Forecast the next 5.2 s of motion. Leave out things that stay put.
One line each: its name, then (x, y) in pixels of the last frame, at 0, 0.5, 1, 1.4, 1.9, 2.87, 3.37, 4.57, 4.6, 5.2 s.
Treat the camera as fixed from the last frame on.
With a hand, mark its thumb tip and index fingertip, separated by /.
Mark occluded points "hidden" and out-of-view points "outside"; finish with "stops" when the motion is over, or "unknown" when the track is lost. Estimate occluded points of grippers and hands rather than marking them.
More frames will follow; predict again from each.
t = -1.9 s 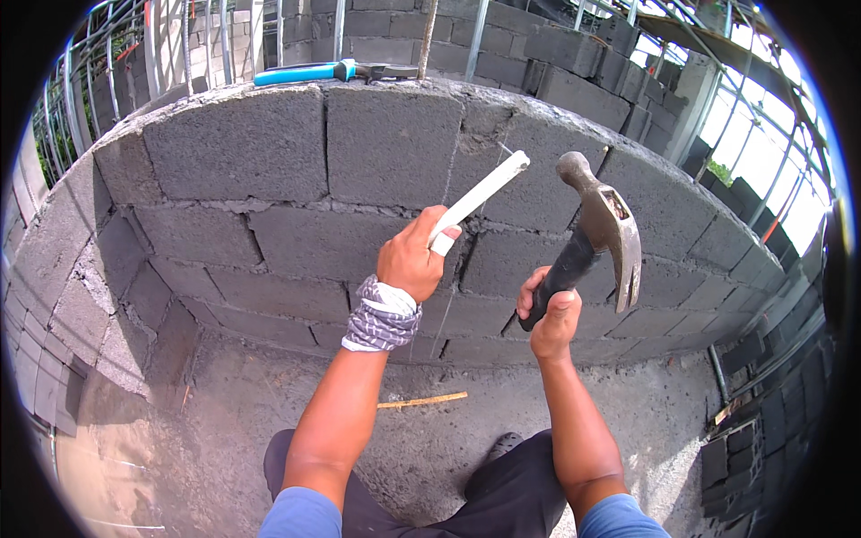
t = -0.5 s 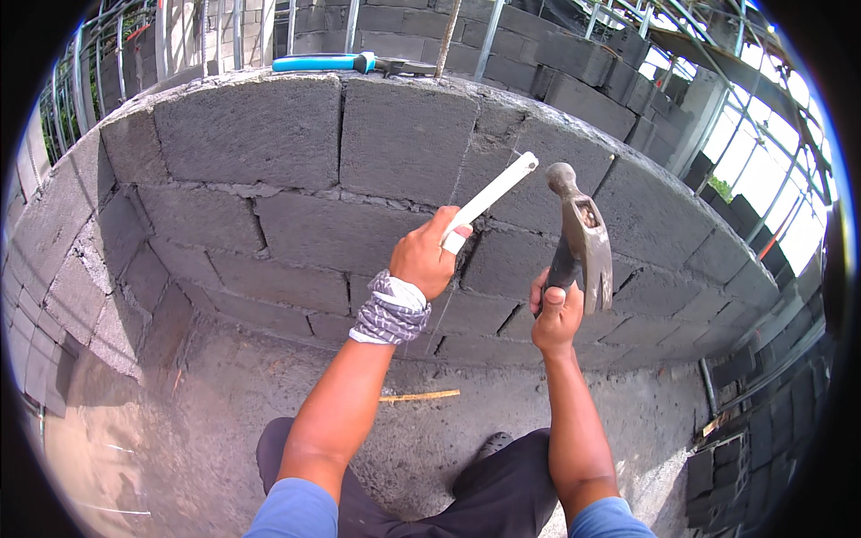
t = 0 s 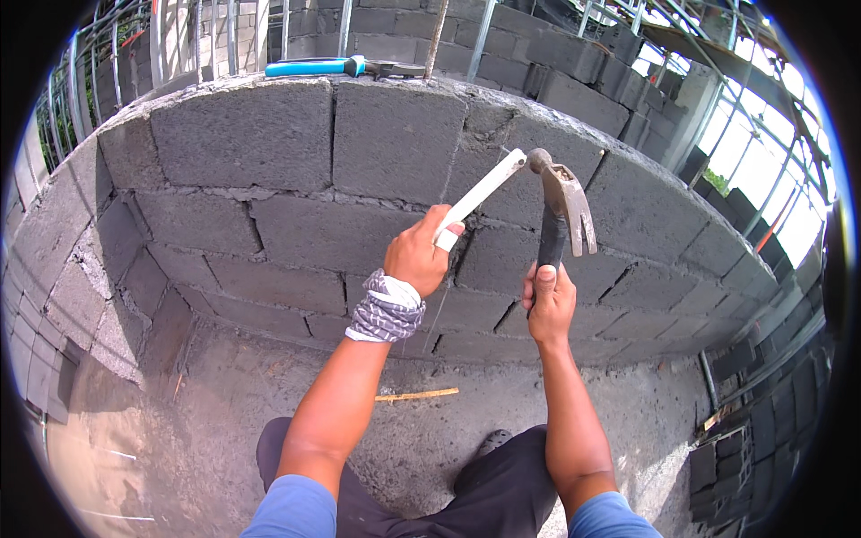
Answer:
claw hammer with black handle: (554, 226) (582, 241) (522, 291) (512, 310) (505, 320) (500, 264) (493, 209) (504, 222) (503, 232) (493, 214)
white plastic pipe with nail: (480, 192) (437, 167) (456, 155) (431, 147) (439, 162) (379, 221) (377, 224) (388, 231) stops
left hand: (456, 225)/(449, 211) (427, 205)/(422, 191) (437, 191)/(447, 198) (412, 179)/(424, 194) (414, 204)/(421, 212) (356, 259)/(352, 253) (354, 261)/(347, 254) (363, 265)/(355, 257) stops
right hand: (546, 265)/(532, 280) (574, 286)/(531, 304) (501, 318)/(499, 341) (493, 340)/(492, 358) (483, 350)/(487, 361) (509, 292)/(526, 289) (492, 241)/(504, 244) (476, 238)/(485, 248) stops

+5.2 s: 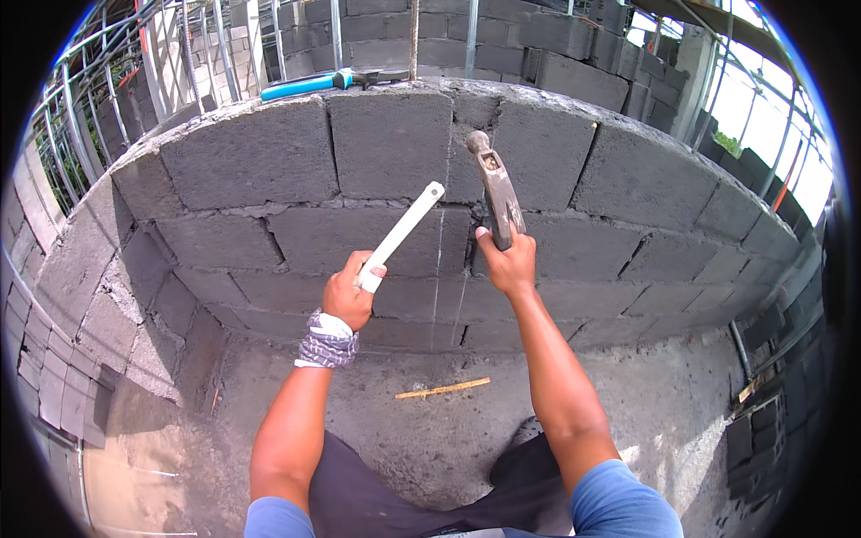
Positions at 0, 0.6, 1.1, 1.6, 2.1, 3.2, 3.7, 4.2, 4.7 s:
claw hammer with black handle: (498, 202) (568, 207) (605, 247) (572, 255) (512, 208) (570, 223) (559, 233) (541, 220) (567, 283)
white plastic pipe with nail: (401, 231) (429, 207) (452, 195) (455, 198) (454, 192) (440, 177) (448, 199) stops
left hand: (381, 264)/(374, 258) (403, 245)/(393, 232) (429, 231)/(421, 221) (432, 232)/(423, 220) (434, 228)/(426, 214) (409, 216)/(405, 210) (419, 231)/(413, 219) stops
right hand: (482, 231)/(490, 231) (510, 225)/(522, 243) (535, 253)/(550, 268) (519, 254)/(533, 269) (501, 257)/(516, 268) (528, 256)/(540, 283) (522, 262)/(540, 289) (514, 254)/(525, 262) (514, 259)/(523, 263)

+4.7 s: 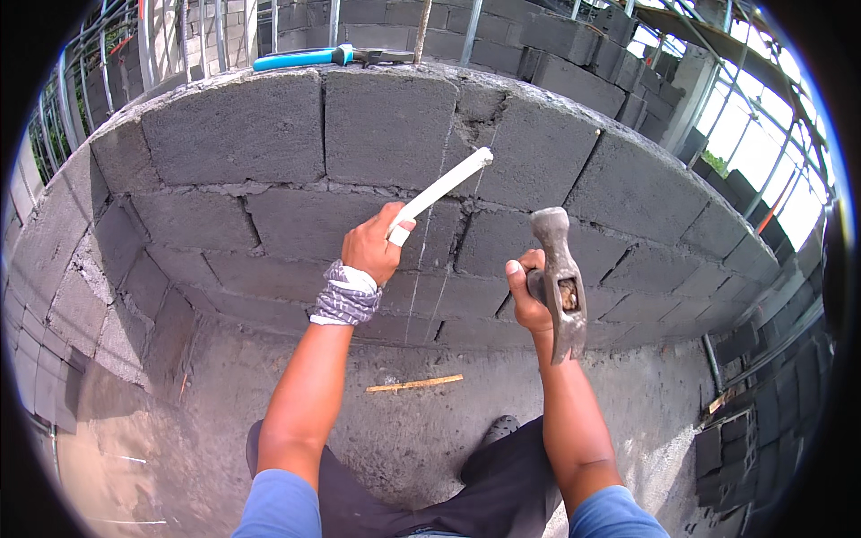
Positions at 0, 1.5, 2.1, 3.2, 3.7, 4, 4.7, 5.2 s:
claw hammer with black handle: (556, 286) (417, 379) (456, 444) (445, 433) (439, 432) (446, 432) (435, 427) (437, 425)
white plastic pipe with nail: (439, 190) (425, 126) (400, 130) (434, 133) (435, 126) (398, 154) (421, 147) (413, 145)
left hand: (408, 219)/(403, 206) (376, 121)/(374, 98) (403, 183)/(402, 184) (403, 174)/(396, 185) (403, 174)/(387, 182) (371, 200)/(370, 214) (403, 190)/(386, 199) (395, 189)/(388, 206)
right hand: (504, 259)/(511, 264) (473, 385)/(480, 370) (494, 436)/(487, 429) (492, 425)/(487, 421) (485, 424)/(480, 421) (495, 425)/(488, 422) (486, 420)/(479, 415) (487, 416)/(482, 413)

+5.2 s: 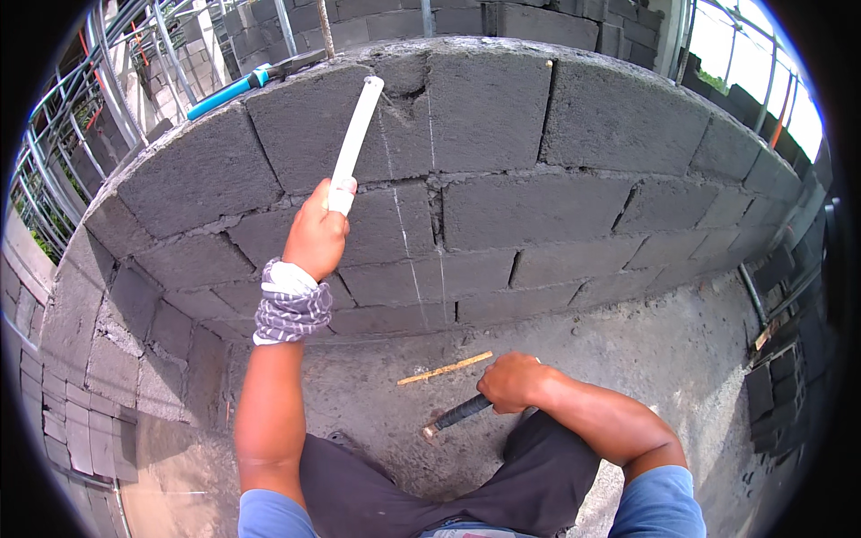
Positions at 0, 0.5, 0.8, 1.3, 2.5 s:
claw hammer with black handle: (457, 413) (462, 414) (463, 411) (461, 413) (495, 321)
white plastic pipe with nail: (354, 139) (356, 143) (366, 151) (352, 165) (399, 177)
left hand: (347, 188)/(348, 206) (360, 192)/(351, 208) (358, 203)/(357, 217) (341, 211)/(347, 224) (380, 214)/(375, 214)
right hand: (508, 397)/(504, 394) (512, 399)/(507, 395) (512, 398)/(509, 395) (510, 399)/(506, 396) (481, 347)/(505, 309)

